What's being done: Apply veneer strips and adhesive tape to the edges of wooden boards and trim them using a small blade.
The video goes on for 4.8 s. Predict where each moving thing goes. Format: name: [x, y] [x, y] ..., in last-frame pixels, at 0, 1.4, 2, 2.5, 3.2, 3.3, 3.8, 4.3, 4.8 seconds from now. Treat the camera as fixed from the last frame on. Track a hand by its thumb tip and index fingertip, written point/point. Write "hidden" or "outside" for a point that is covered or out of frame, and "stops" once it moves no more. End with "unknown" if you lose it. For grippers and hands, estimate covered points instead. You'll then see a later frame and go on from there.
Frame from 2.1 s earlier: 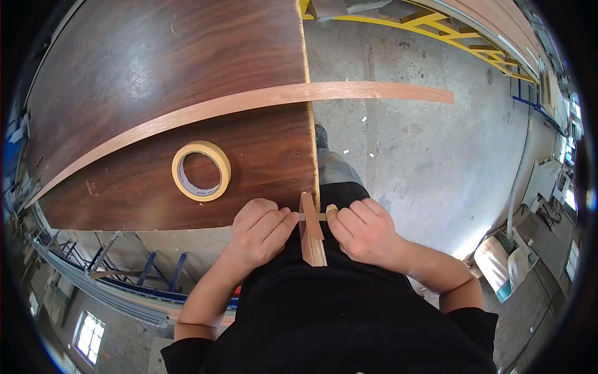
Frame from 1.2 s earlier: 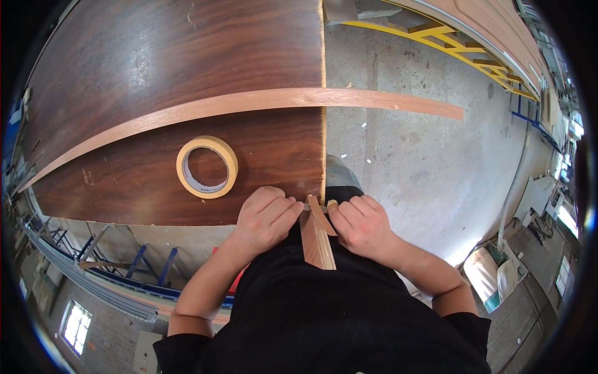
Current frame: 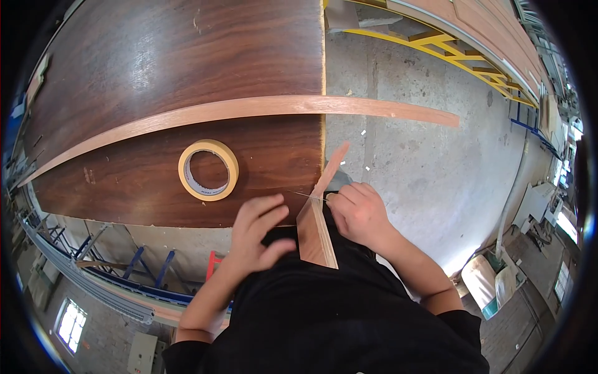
small angled plywood block: [316, 237] [316, 237] [316, 237] [316, 237] [316, 237] [316, 237] [316, 237] [264, 239] [258, 318]
small metal blade: [306, 195] [339, 210] [379, 182] [383, 173] [344, 149] [304, 140] [256, 115] stops
short veneer offcut: [332, 168] hidden [305, 201] [316, 188] [317, 176] [324, 169] [349, 116] hidden hidden
left hand: [295, 236]/[286, 206] [352, 226]/[352, 215] [364, 208]/[365, 215] [385, 185]/[384, 184] [360, 182]/[358, 185] [365, 174]/[364, 177] [339, 186]/[325, 173] [266, 186]/[212, 193] [255, 292]/[241, 302]
right hand: [338, 207]/[335, 202] [365, 232]/[364, 233] [394, 204]/[392, 206] [396, 197]/[396, 198] [368, 173]/[368, 161] [335, 165]/[335, 143] [378, 185]/[374, 174] [380, 153]/[381, 134] [334, 159]/[324, 142]

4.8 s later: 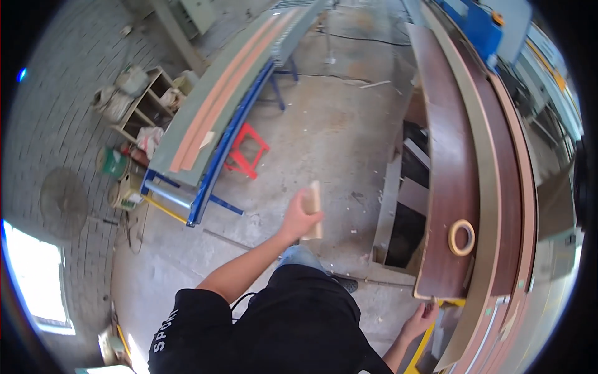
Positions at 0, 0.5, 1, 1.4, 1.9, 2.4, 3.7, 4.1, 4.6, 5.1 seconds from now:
small angled plywood block: [314, 211] [205, 183] [202, 171] hidden hidden hidden hidden hidden hidden hidden
long veneered board: [486, 159] [486, 159] [486, 159] [486, 159] [486, 159] [470, 214] [459, 206] [452, 223] [421, 266] [410, 291]
left hand: [321, 213]/[303, 188] [209, 191]/[202, 186] [201, 176]/[198, 167] [242, 200]/[245, 190] [300, 206]/[304, 202] [453, 210]/[452, 202] [457, 147]/[469, 159] [470, 191]/[472, 199] [474, 219]/[482, 235] [502, 308]/[500, 326]
right hand: [424, 306]/[433, 300] [375, 316]/[382, 314] [305, 333]/[317, 335] [300, 322]/[310, 327] [428, 336]/[439, 337] [474, 301]/[475, 300] outside outside outside outside

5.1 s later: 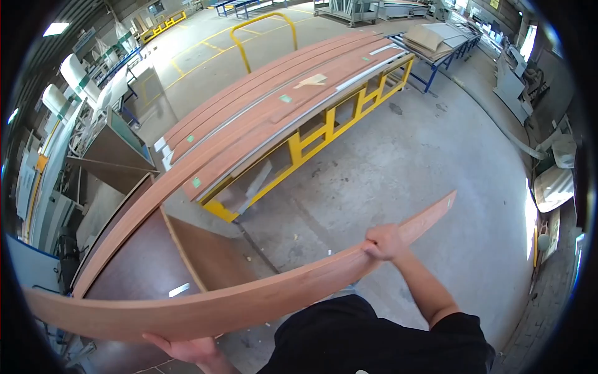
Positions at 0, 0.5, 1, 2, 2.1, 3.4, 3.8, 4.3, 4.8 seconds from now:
long veneered board: [238, 307] [284, 213] [355, 83] [318, 89] [315, 89] [208, 127] stops
left hand: [148, 337]/[152, 307] [268, 139]/[276, 118] [360, 57]/[367, 60] [324, 75]/[324, 78] [322, 76]/[322, 79] [393, 143]/[392, 148] [401, 192]/[399, 197] [369, 234]/[372, 238] [332, 263]/[337, 266]
right hand: [357, 251]/[371, 244] [435, 210]/[440, 216] [473, 125]/[477, 136] [384, 47]/[390, 50] [380, 46]/[386, 48] [340, 67]/[336, 65] [295, 87]/[287, 85] [206, 154]/[200, 147] [182, 162]/[184, 157]

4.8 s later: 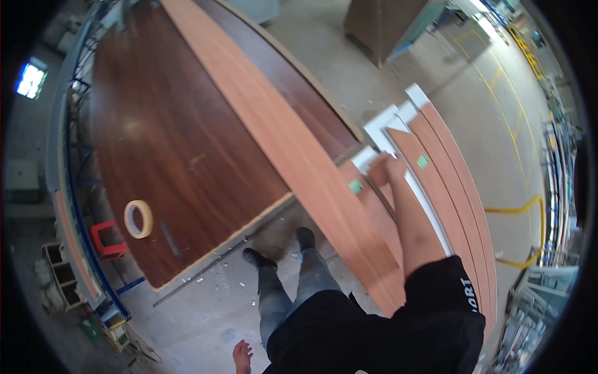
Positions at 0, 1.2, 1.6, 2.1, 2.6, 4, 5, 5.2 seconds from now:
long veneered board with plywood end tab: [294, 150] [280, 148] [257, 161] [265, 159] [264, 202] [250, 231] [258, 235] [260, 233]
left hand: [246, 341]/[245, 337] [273, 243]/[287, 235] [223, 239]/[239, 228] [174, 252]/[161, 237] [238, 271]/[238, 253] [377, 334]/[377, 328] [371, 342]/[382, 335] [371, 342]/[382, 335]
right hand: [391, 154]/[398, 152] [373, 356]/[376, 356] [379, 331]/[384, 330] [322, 284]/[334, 292] [373, 304]/[386, 295] [392, 349]/[394, 340] [386, 361]/[390, 359] [385, 362]/[387, 360]

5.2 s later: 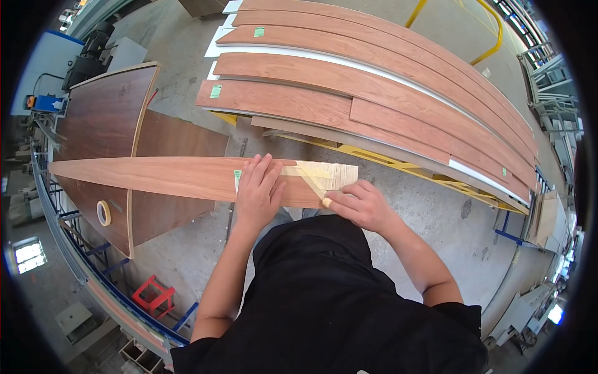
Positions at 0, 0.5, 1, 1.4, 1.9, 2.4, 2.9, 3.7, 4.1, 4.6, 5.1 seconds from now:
long veneered board with plywood end tab: [187, 178] [185, 176] [184, 176] [183, 177] [179, 177] [181, 177] [179, 178] [178, 178] [178, 176] [178, 176] [174, 177]
strip of masking tape: [312, 185] [315, 183] [311, 169] [304, 102] [377, 140] [359, 166] [359, 156] [353, 158] [349, 155] [349, 156] [318, 199]
strip of masking tape: [293, 171] [293, 171] [293, 171] [293, 171] [293, 171] [293, 171] [293, 171] [290, 171] [297, 171] [230, 172] [308, 206]
left hand: [282, 184]/[279, 164] [283, 184]/[280, 165] [284, 183]/[280, 165] [285, 184]/[280, 165] [330, 183]/[327, 170] [322, 178]/[320, 180] [328, 181]/[324, 179] [327, 179]/[321, 179] [289, 174]/[285, 175] [214, 181]/[214, 185] [296, 209]/[298, 205]
right hand: [344, 207]/[334, 199] [339, 208]/[329, 206] [314, 171]/[303, 157] [310, 103]/[309, 86] [383, 137]/[380, 117] [374, 160]/[371, 148] [370, 153]/[366, 143] [362, 155]/[359, 147] [359, 153]/[356, 145] [357, 154]/[354, 145] [329, 192]/[324, 183]

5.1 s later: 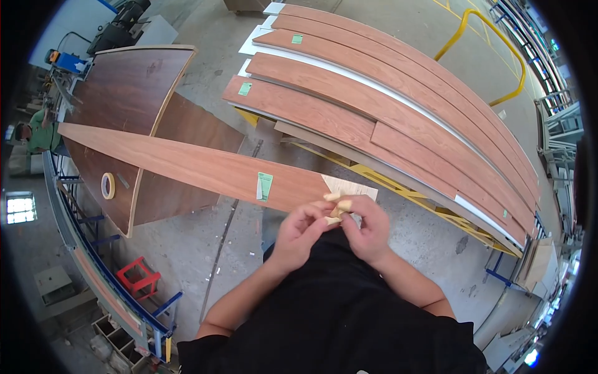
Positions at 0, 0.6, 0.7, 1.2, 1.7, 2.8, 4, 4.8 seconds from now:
long veneered board with plywood end tab: [196, 165] [196, 165] [196, 165] [196, 165] [196, 168] [172, 161] [100, 161] [100, 161]
strip of masking tape: [336, 213] [287, 229] [280, 232] [272, 235] [271, 234] [295, 250] [224, 241] [227, 239]
strip of masking tape: [333, 219] [282, 226] [276, 229] [268, 235] [268, 234] [291, 252] [205, 236] [202, 231]
left hand: [319, 219]/[321, 216] [282, 221]/[287, 215] [274, 222]/[280, 218] [266, 226]/[272, 224] [267, 224]/[274, 225] [295, 237]/[299, 240] [222, 233]/[227, 232] [222, 231]/[226, 228]
right hand: [351, 208]/[350, 199] [333, 197]/[332, 180] [330, 175]/[332, 159] [338, 167]/[334, 157] [356, 201]/[346, 187] [316, 203]/[318, 185] [177, 165]/[170, 153] [161, 145]/[154, 141]

